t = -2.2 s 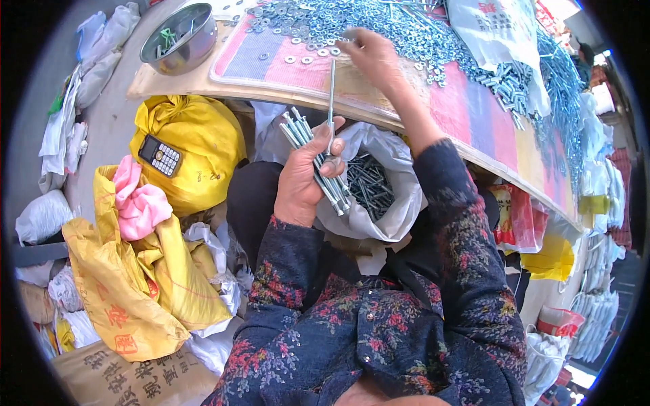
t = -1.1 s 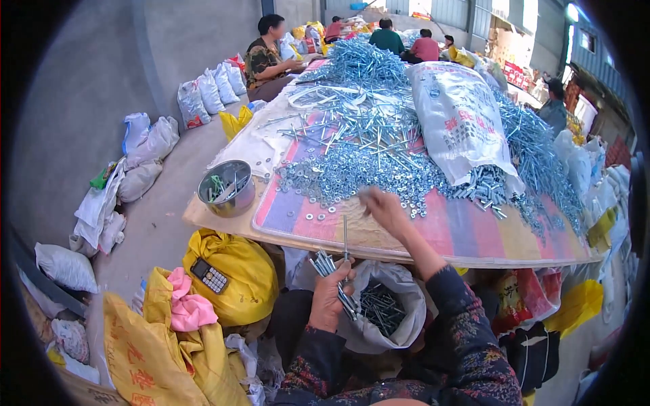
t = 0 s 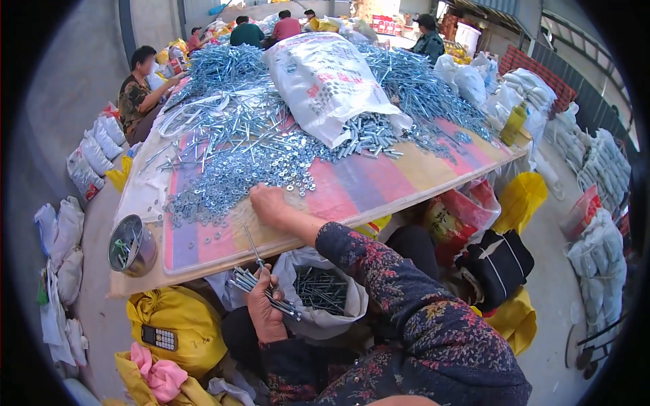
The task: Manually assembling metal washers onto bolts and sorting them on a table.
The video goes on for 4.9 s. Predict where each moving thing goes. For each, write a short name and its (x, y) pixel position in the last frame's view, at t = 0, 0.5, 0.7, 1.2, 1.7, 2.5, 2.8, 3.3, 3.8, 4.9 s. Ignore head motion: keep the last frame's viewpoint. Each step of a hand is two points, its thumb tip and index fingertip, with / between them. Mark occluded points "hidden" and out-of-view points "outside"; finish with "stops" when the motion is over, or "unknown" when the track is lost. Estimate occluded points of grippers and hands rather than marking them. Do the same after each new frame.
bundle of long silver bolts: (264, 291) (273, 284) (275, 281) (273, 266) (298, 278) (299, 279) (293, 278) (276, 278) (277, 279) (270, 278)
long silver bolt: (255, 250) (272, 238) (276, 238) (286, 230) (300, 231) (305, 236) (302, 240) (268, 232) (270, 230) (258, 234)
left hand: (266, 269)/(267, 266) (281, 261)/(280, 257) (284, 262)/(284, 257) (296, 261)/(290, 252) (306, 263)/(306, 258) (310, 263)/(310, 261) (304, 264)/(302, 263) (282, 255)/(284, 253) (287, 259)/(284, 256) (278, 256)/(277, 252)
right hand: (259, 200)/(258, 196) (265, 206)/(270, 214) (271, 202)/(273, 209) (295, 251)/(286, 243) (323, 178)/(322, 172) (303, 206)/(305, 210) (300, 222)/(302, 222) (305, 245)/(291, 242) (297, 238)/(290, 233) (304, 247)/(283, 236)

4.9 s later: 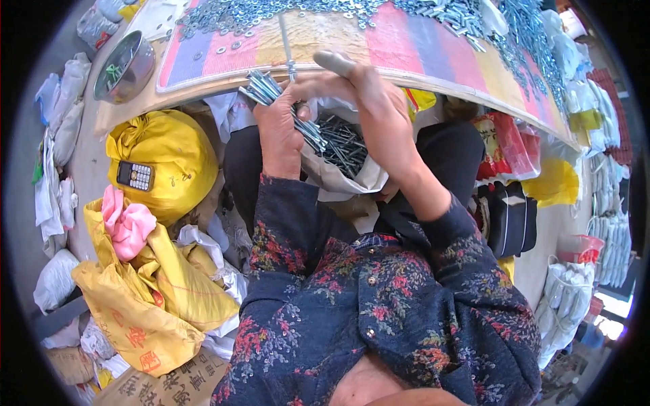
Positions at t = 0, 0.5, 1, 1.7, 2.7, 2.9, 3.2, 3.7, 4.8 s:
bundle of long silver bolts: (284, 110) (296, 112) (300, 115) (336, 205) (363, 171) (369, 165) (399, 163) (367, 111) (328, 119)
long silver bolt: (287, 51) (311, 49) (336, 64) (367, 189) hidden hidden hidden hidden hidden
long silver bolt: hidden hidden hidden hidden hidden hidden (412, 103) (403, 71) (368, 75)
left hand: (305, 83)/(305, 79) (314, 89)/(314, 87) (328, 106)/(329, 103) (359, 187)/(358, 177) (361, 134)/(371, 139) (376, 137)/(384, 139) (426, 149)/(425, 149) (389, 103)/(392, 108) (351, 107)/(353, 112)
right hand: (357, 72)/(327, 52) (354, 54)/(327, 53) (324, 88)/(318, 89) (340, 166)/(344, 171) (403, 203)/(409, 162) (411, 184)/(414, 152) (413, 115)/(404, 119) (445, 36)/(445, 38) (390, 33)/(386, 43)

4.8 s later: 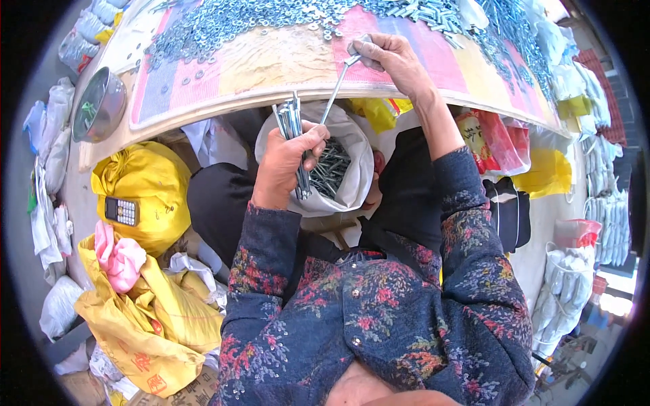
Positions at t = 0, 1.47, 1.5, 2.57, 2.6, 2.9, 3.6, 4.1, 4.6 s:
bundle of long silver bolts: (296, 145) (204, 156) (211, 150) (243, 147) (244, 146) (258, 149) (253, 143) (277, 145) (274, 134)
long silver bolt: (334, 93) (186, 106) (194, 99) (238, 90) (239, 87) (266, 87) (257, 88) (296, 86) (287, 75)
left hand: (318, 131)/(321, 134) (215, 116)/(221, 114) (216, 115)/(223, 113) (251, 113)/(256, 111) (253, 113)/(258, 111) (274, 117)/(279, 115) (267, 116)/(271, 116) (295, 123)/(299, 122) (291, 108)/(291, 108)
right hand: (355, 44)/(352, 54) (186, 76)/(177, 70) (189, 75)/(181, 68) (231, 43)/(237, 41) (235, 43)/(241, 43) (269, 48)/(265, 52) (275, 34)/(277, 34) (302, 45)/(300, 58) (313, 95)/(313, 93)

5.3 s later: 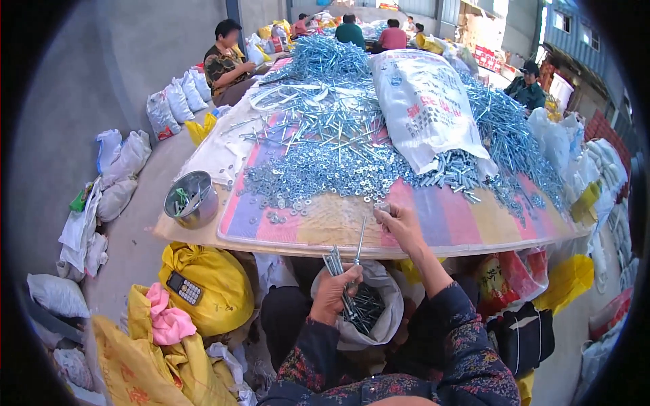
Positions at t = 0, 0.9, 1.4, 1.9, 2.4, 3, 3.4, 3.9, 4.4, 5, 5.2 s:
bundle of long silver bolts: (343, 284) (342, 282) (338, 284) (328, 273) (329, 275) (323, 275) (321, 276) (326, 272) (328, 287) (321, 280) (328, 285)
long silver bolt: (360, 244) (360, 239) (357, 239) (341, 227) (342, 231) (330, 231) (328, 231) (337, 244) (341, 238) (368, 265) hidden
left hand: (358, 268)/(357, 268) (356, 266)/(357, 267) (353, 270)/(351, 269) (345, 257)/(346, 257) (347, 260)/(347, 260) (338, 259)/(339, 254) (335, 259)/(336, 258) (331, 258)/(333, 254) (336, 268)/(339, 270) (337, 261)/(340, 261) (340, 267)/(346, 268)
right hand: (378, 212)/(380, 217) (364, 210)/(367, 216) (360, 243)/(359, 244) (369, 234)/(352, 236) (342, 243)/(338, 247) (356, 252)/(340, 249) (369, 234)/(344, 230) (344, 243)/(333, 245) (338, 252)/(329, 255) (370, 268)/(372, 263) (360, 257)/(363, 256)

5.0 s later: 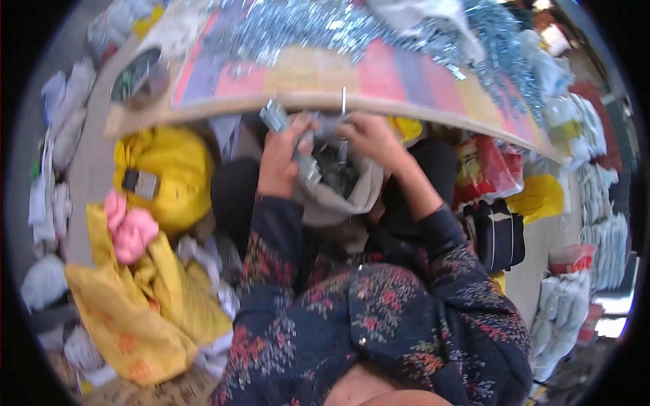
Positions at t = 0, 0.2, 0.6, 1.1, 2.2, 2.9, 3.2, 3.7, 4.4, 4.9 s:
bundle of long silver bolts: (290, 140) (300, 145) (311, 150) (318, 148) (314, 146) (275, 150) (276, 148) (297, 145) (277, 139) (274, 146)
long silver bolt: hidden hidden hidden (342, 97) (344, 103) (275, 97) (275, 100) (305, 93) (279, 90) (273, 98)
left hand: (309, 117)/(311, 118) (312, 122)/(319, 124) (323, 125)/(332, 123) (331, 127)/(337, 134) (334, 128)/(335, 135) (265, 119)/(281, 113) (284, 117)/(294, 114) (310, 116)/(316, 118) (288, 110)/(292, 112) (286, 117)/(291, 118)
right hand: (347, 124)/(348, 120) (335, 111)/(337, 112) (310, 99)/(310, 108) (383, 61)/(376, 69) (362, 65)/(357, 68) (276, 80)/(275, 87) (269, 67)/(273, 62) (308, 61)/(303, 68) (277, 55)/(278, 50) (296, 53)/(295, 54)

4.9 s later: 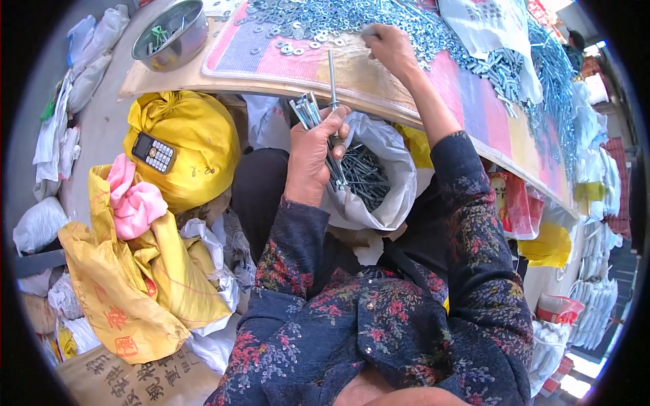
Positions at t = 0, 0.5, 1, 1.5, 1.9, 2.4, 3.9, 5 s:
bundle of long silver bolts: (320, 140) (330, 141) (321, 139) (335, 140) (357, 147) (358, 145) (370, 149) (341, 133)
long silver bolt: (332, 83) (344, 80) (330, 80) (361, 90) (385, 95) (390, 95) (406, 99) (365, 76)
left hand: (342, 110)/(346, 112) (352, 113)/(351, 110) (332, 108)/(335, 109) (358, 117)/(357, 116) (382, 129)/(380, 126) (376, 128)/(375, 127) (398, 137)/(393, 133) (370, 115)/(369, 111)
right hand: (364, 36)/(361, 37) (352, 41)/(354, 36) (332, 39)/(331, 35) (378, 56)/(375, 57) (408, 71)/(403, 75) (408, 71)/(403, 73) (430, 71)/(428, 78) (451, 106)/(402, 91)

